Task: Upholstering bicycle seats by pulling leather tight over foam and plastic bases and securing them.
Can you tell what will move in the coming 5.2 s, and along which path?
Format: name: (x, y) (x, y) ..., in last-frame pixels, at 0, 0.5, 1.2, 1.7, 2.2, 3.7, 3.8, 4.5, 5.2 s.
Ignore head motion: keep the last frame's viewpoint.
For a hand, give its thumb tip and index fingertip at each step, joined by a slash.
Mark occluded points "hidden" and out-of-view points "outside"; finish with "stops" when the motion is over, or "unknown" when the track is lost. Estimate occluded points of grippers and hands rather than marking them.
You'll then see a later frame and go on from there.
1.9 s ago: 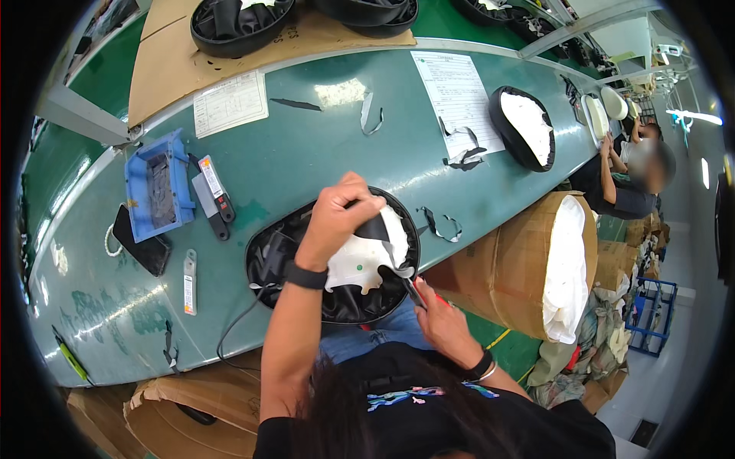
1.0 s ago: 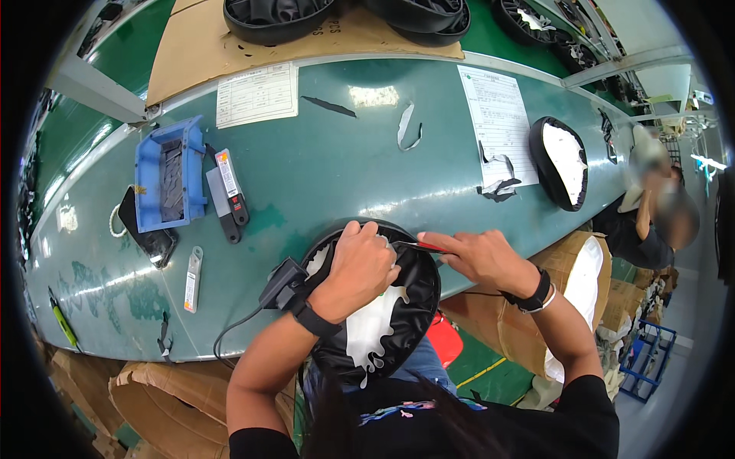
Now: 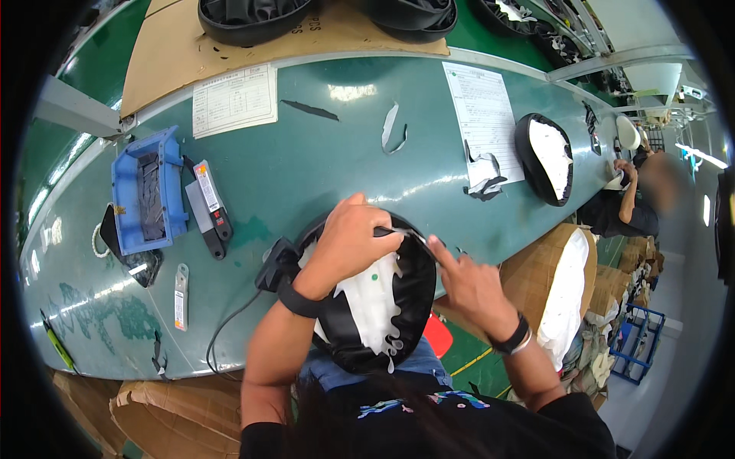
red utility knife: (431, 247) (429, 340) (360, 222) (441, 261) (450, 269) (430, 243) (429, 239) (411, 222) (460, 272)
black bicycle seat with white base: (367, 293) (369, 280) (357, 319) (356, 299) (363, 297) (357, 302) (360, 302) (367, 291) (350, 278)
black leather strip: (388, 232) (285, 241) (412, 314) (406, 287) (428, 282) (371, 257) (369, 261) (389, 261) (254, 330)
left hand: (393, 238)/(377, 238) (200, 235)/(216, 244) (392, 314)/(379, 301) (404, 291)/(391, 300) (421, 279)/(413, 280) (347, 252)/(328, 259) (345, 255)/(327, 262) (371, 240)/(355, 247) (210, 281)/(187, 258)
right hand: (444, 271)/(434, 236) (430, 360)/(434, 327) (351, 263)/(348, 211) (449, 270)/(427, 258) (459, 286)/(454, 257) (450, 265)/(426, 237) (452, 256)/(425, 232) (431, 237)/(395, 216) (436, 293)/(448, 263)

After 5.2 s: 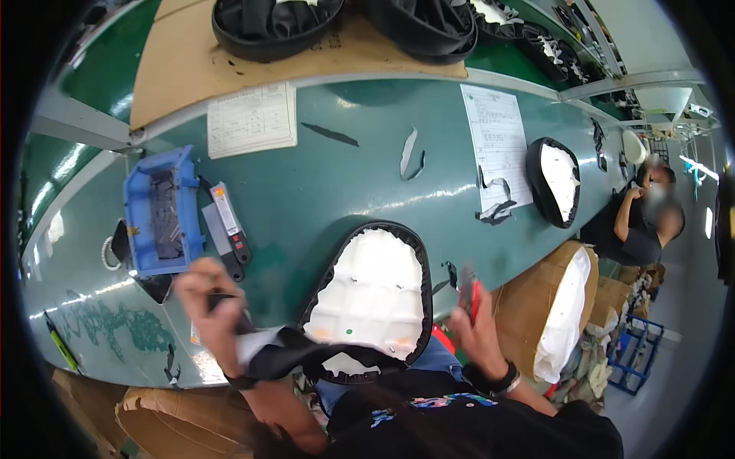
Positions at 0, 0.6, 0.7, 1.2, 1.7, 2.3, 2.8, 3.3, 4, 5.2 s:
red utility knife: (471, 296) (519, 84) (514, 70) (543, 80) (461, 262) (438, 282) (427, 283) (443, 279) (449, 288) (442, 274)
black bicycle seat with white base: (494, 16) (494, 16) (494, 16) (510, 43) (411, 301) (378, 337) (367, 333) (366, 332) (360, 328) (348, 285)
black leather strip: (281, 350) (249, 396) hidden hidden hidden hidden hidden hidden hidden hidden
left hand: (239, 303)/(215, 282) (240, 410)/(246, 402) (248, 420)/(256, 411) (293, 377)/(301, 378) (333, 287)/(321, 271) (388, 284)/(376, 283) (393, 295)/(388, 296) (399, 299)/(394, 294) (427, 306)/(400, 304) (404, 255)/(393, 250)
right hand: (447, 315)/(460, 287) (504, 78)/(508, 81) (502, 57)/(506, 63) (533, 78)/(533, 79) (455, 279)/(454, 257) (442, 297)/(437, 268) (444, 293)/(411, 281) (458, 288)/(424, 272) (454, 305)/(437, 275) (443, 291)/(438, 254)

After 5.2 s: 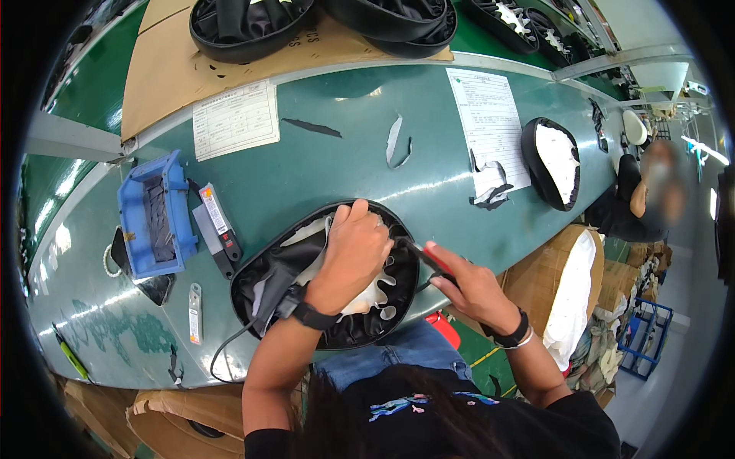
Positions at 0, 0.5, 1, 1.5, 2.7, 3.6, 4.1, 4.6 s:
red utility knife: (433, 262) (422, 277) (420, 290) (429, 252) (433, 272) (421, 330) (430, 237) (441, 276)
black bicycle seat with white base: (327, 279) (334, 276) (327, 276) (356, 289) (359, 296) (354, 285) (359, 288) (356, 311)
black leather strip: hidden (361, 248) (307, 249) (345, 256) (341, 251) (327, 244) (332, 302) (412, 311)
left hand: (391, 243)/(379, 240) (357, 219)/(334, 240) (406, 261)/(395, 261) (309, 260)/(288, 261) (327, 243)/(298, 249) (300, 202)/(271, 211) (277, 271)/(269, 263) (415, 299)/(405, 302)
right hand: (435, 279)/(427, 241) (423, 301)/(423, 261) (416, 311)/(429, 272) (447, 267)/(428, 236) (445, 299)/(431, 261) (419, 354)/(428, 318) (413, 268)/(434, 216) (447, 285)/(438, 258)

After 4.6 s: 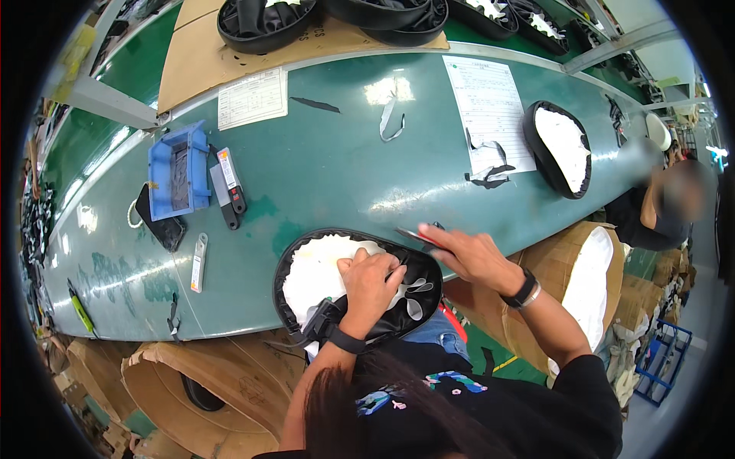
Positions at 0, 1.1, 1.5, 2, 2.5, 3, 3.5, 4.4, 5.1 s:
red utility knife: (427, 241) (431, 271) (405, 201) (394, 190) (425, 222) (463, 238) (506, 45) (447, 213) (405, 257)
black bicycle seat with white base: (356, 287) (342, 288) (346, 263) (374, 278) (359, 253) (363, 255) hidden hidden hidden
black bicycle seat with white base: (482, 15) (482, 15) (482, 15) (482, 15) (482, 15) (482, 15) (482, 15) (388, 248) (351, 288)
black leather strip: (402, 281) (390, 285) (326, 246) (365, 231) (295, 199) (267, 291) hidden hidden hidden
left hand: (406, 269)/(395, 271) (413, 238)/(396, 242) (351, 194)/(335, 205) (360, 228)/(340, 233) (253, 185)/(254, 210) (252, 262)/(239, 239) (223, 390)/(201, 402) (301, 238)/(293, 220) (369, 268)/(359, 274)
right hand: (435, 253)/(424, 221) (432, 291)/(435, 254) (426, 214)/(397, 194) (414, 200)/(372, 186) (436, 252)/(410, 212) (440, 252)/(457, 230) (488, 43)/(494, 39) (443, 226)/(437, 204) (424, 272)/(399, 241)

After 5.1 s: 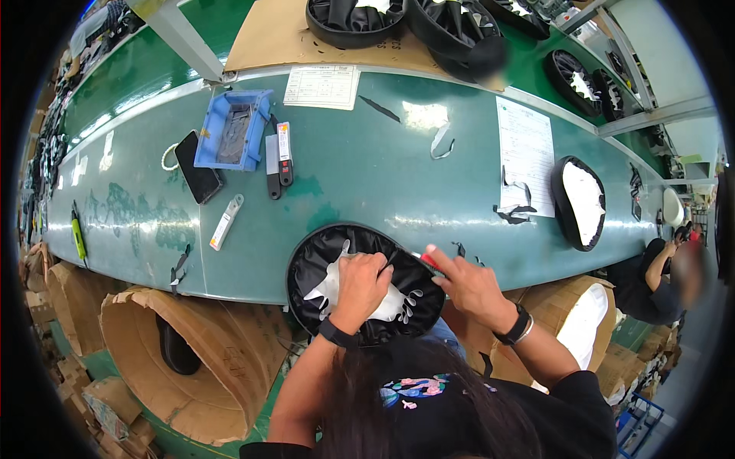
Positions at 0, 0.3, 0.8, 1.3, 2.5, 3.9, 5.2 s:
red utility knife: (430, 263) (434, 267) (438, 270) (445, 282) (452, 219) (468, 309) (446, 283)
black bicycle seat with white base: (365, 285) (367, 282) (364, 283) (359, 278) (406, 281) (412, 260) (361, 265)
black leather strip: hidden hidden hidden hidden (410, 227) (356, 248) (397, 257)
left hand: (392, 267)/(381, 270) (390, 270)/(379, 275) (410, 271)/(393, 268) (419, 283)/(402, 280) (395, 239)/(383, 240) (331, 225)/(327, 229) (394, 290)/(367, 285)
right hand: (442, 281)/(428, 247) (445, 285)/(420, 256) (447, 290)/(432, 261) (454, 305)/(443, 275) (466, 233)/(445, 208) (461, 324)/(474, 297) (448, 300)/(444, 268)

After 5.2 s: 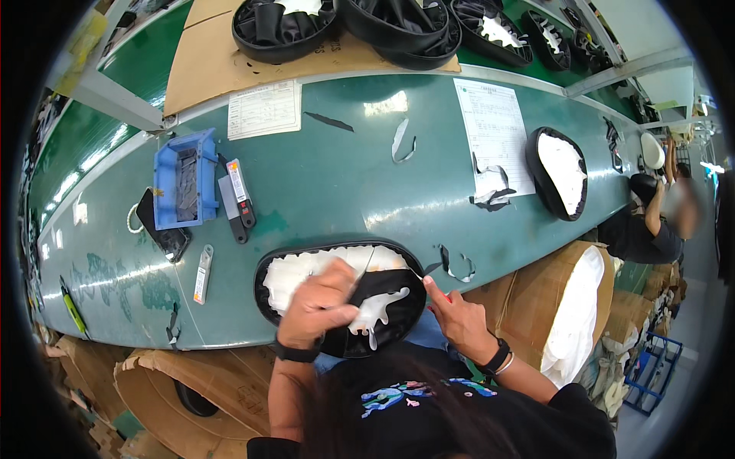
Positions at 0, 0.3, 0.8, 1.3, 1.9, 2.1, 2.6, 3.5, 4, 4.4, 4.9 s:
red utility knife: (432, 289) (430, 269) (429, 250) (422, 263) (412, 278) (410, 259) (414, 209) (426, 243) (412, 210) (429, 265) (399, 326)
black bicycle seat with white base: (341, 294) (337, 276) (342, 277) (335, 278) (333, 281) (334, 273) (375, 291) (362, 281) (366, 281) (360, 280) (335, 268)
black leather strip: (373, 287) (367, 286) (359, 285) (356, 280) (353, 274) (350, 265) (372, 267) (322, 246) (356, 230) (330, 208) (245, 282)
left hand: (377, 323)/(350, 320) (423, 317)/(407, 313) (411, 236)/(394, 240) (441, 294)/(433, 291) (384, 218)/(366, 224) (368, 212)/(346, 223) (353, 250)/(343, 262) (297, 245)/(291, 258) (371, 196)/(347, 207) (315, 184)/(301, 203) (150, 246)/(158, 252)
right hand: (438, 305)/(426, 276) (434, 286)/(423, 256) (428, 274)/(424, 239) (422, 284)/(421, 251) (416, 303)/(419, 264) (422, 284)/(414, 247) (435, 217)/(398, 208) (442, 260)/(419, 229) (426, 228)/(404, 199) (429, 292)/(425, 254) (406, 343)/(413, 307)

